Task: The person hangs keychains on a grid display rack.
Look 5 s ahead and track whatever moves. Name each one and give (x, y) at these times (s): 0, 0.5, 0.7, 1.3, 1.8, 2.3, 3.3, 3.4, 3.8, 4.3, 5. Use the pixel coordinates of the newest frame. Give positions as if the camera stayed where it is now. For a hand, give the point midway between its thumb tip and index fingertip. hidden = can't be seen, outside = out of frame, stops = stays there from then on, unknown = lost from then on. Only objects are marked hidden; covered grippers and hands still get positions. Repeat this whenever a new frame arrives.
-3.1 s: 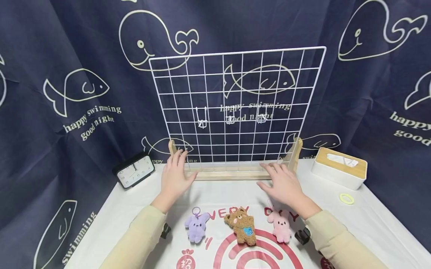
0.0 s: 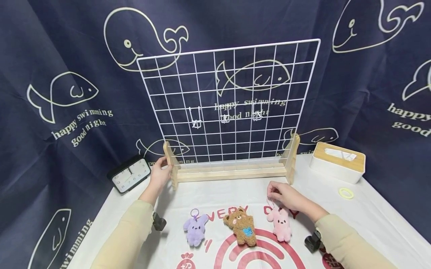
pink plush bunny keychain: (281, 225) (281, 224) (281, 224) (277, 213) (264, 183) (262, 167) (259, 143) (260, 142) (260, 138) (258, 138) (255, 139)
right hand: (273, 196) (271, 195) (271, 193) (268, 184) (268, 166) (269, 147) (267, 115) (266, 113) stops

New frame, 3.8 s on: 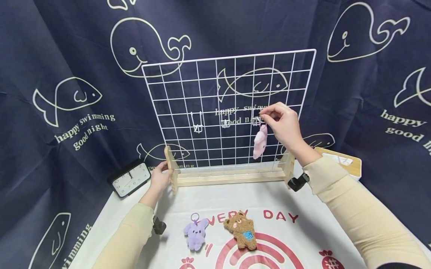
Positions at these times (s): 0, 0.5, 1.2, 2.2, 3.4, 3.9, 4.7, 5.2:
right hand: (266, 114) (264, 116) (265, 116) (274, 137) (253, 178) (242, 199) (235, 212) (236, 214)

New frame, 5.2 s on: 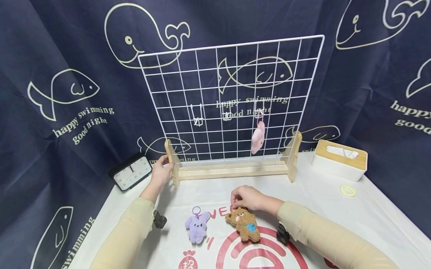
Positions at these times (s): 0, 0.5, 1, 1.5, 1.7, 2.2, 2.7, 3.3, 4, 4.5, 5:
brown plush bear keychain: (244, 224) (244, 224) (244, 224) (244, 224) (244, 224) (245, 221) (240, 207) (229, 188) (231, 167) (229, 153) (229, 144)
right hand: (237, 207) (237, 206) (235, 202) (235, 200) (234, 198) (233, 192) (232, 182) (229, 170) (231, 147) (230, 129) (230, 117)

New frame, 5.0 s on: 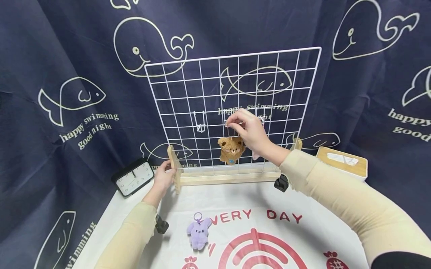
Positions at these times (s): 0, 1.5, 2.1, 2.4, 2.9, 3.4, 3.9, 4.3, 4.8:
right hand: (232, 124) (232, 118) (232, 120) (233, 123) (228, 141) (217, 170) (208, 192) (203, 206) (202, 215)

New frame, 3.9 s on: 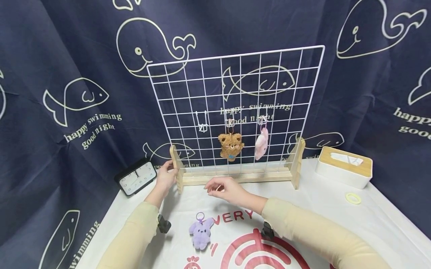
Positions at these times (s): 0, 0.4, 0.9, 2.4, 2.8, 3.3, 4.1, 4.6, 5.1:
purple plush bunny keychain: (201, 234) (201, 234) (201, 234) (201, 233) (201, 232) (201, 224) (202, 203) (200, 188) (199, 177)
right hand: (210, 192) (205, 205) (204, 215) (205, 213) (204, 211) (203, 203) (204, 185) (203, 170) (202, 159)

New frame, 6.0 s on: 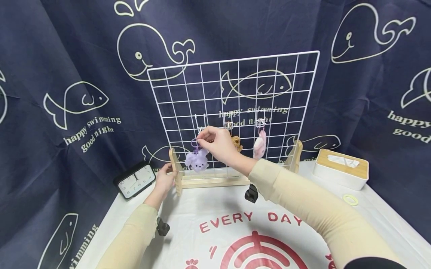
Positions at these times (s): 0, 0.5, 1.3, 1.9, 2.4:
purple plush bunny keychain: (197, 161) (200, 153) (201, 149) stops
right hand: (202, 140) (204, 133) (207, 131) stops

